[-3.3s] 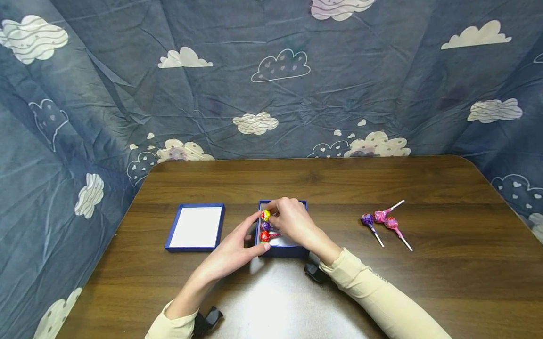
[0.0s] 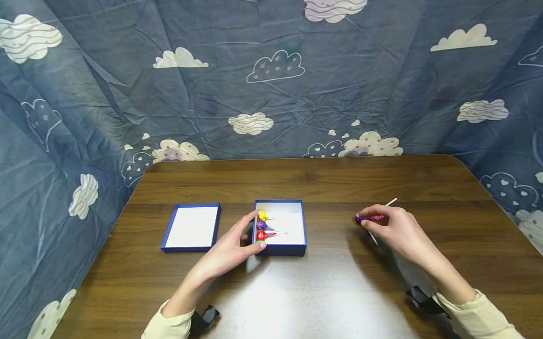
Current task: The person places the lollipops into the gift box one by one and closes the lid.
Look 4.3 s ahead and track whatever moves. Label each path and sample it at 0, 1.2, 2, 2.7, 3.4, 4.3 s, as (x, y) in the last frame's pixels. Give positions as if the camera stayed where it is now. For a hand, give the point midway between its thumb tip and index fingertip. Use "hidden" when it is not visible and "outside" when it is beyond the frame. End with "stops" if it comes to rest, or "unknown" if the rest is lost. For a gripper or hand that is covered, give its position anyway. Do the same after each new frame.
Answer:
purple lollipop: (362, 221) (355, 216) (338, 215) (322, 213) (301, 213) (273, 216)
right hand: (365, 218) (358, 218) (342, 217) (328, 214) (308, 214) (280, 217)

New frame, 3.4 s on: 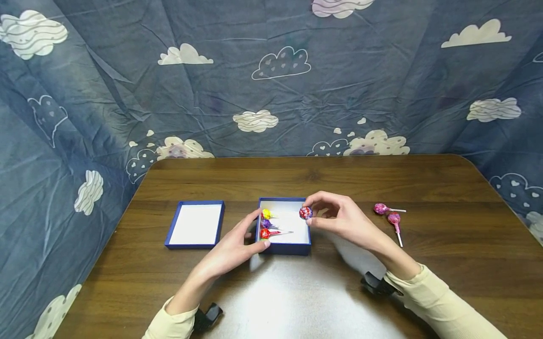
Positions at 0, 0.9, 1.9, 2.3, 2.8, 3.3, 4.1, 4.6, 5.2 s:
purple lollipop: (306, 213) (278, 215) (273, 226) (274, 234) (275, 236) stops
right hand: (313, 214) (284, 216) (281, 227) (284, 235) (286, 235) (288, 226) (295, 216) (319, 211) (358, 205)

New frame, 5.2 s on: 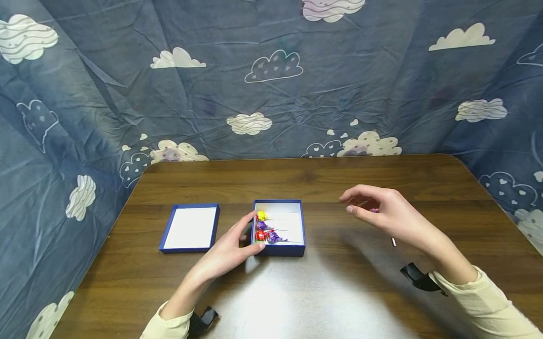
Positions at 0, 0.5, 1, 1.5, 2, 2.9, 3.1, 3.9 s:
pink lollipop: (388, 221) (388, 221) (388, 221) (388, 221) (388, 220) (390, 231) (389, 233) (350, 226)
right hand: (351, 205) (382, 203) (395, 214) (399, 218) (394, 217) (392, 227) (390, 227) (353, 221)

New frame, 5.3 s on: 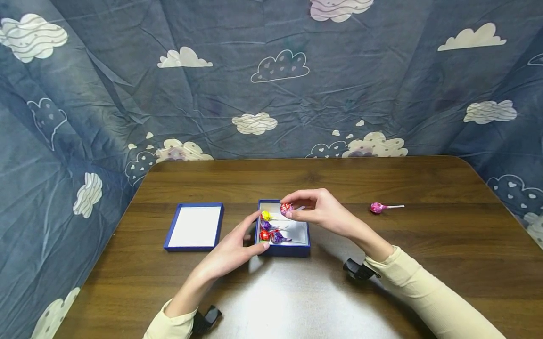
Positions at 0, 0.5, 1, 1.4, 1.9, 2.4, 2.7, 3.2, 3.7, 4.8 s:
pink lollipop: (288, 209) (274, 222) (273, 224) (271, 225) (272, 223) (273, 228) (274, 229) (278, 228) stops
right hand: (291, 209) (278, 221) (276, 225) (276, 224) (275, 223) (282, 226) (282, 226) (284, 222) (283, 213) (328, 200)

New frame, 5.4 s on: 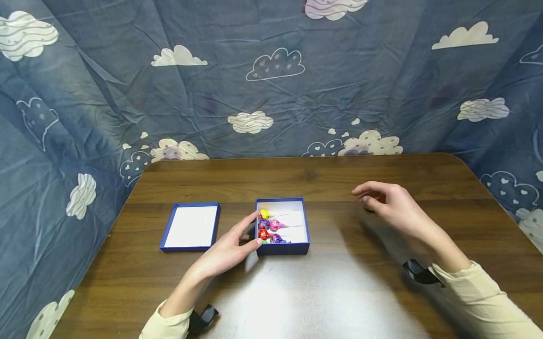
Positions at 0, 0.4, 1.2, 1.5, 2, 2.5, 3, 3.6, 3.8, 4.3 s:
pink and red lollipop: (376, 205) (376, 205) (376, 209) (369, 211) (358, 213) (347, 204) (335, 199) (322, 195) (314, 193) (288, 203)
right hand: (363, 196) (380, 198) (378, 211) (372, 212) (358, 213) (349, 205) (338, 199) (326, 196) (318, 195) (292, 203)

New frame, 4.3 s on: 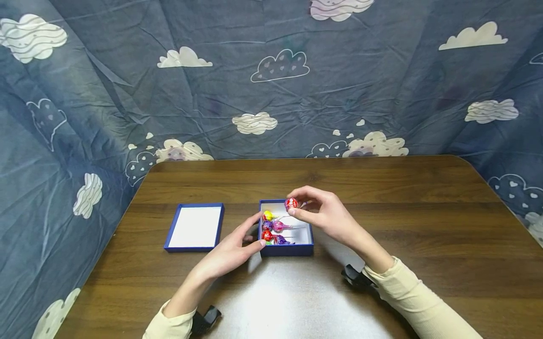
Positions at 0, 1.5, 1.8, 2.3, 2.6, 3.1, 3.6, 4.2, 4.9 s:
pink and red lollipop: (292, 204) (275, 214) stops
right hand: (297, 205) (279, 216) (282, 217) (283, 215) (284, 215) (285, 215) (286, 220) (256, 236) (221, 231)

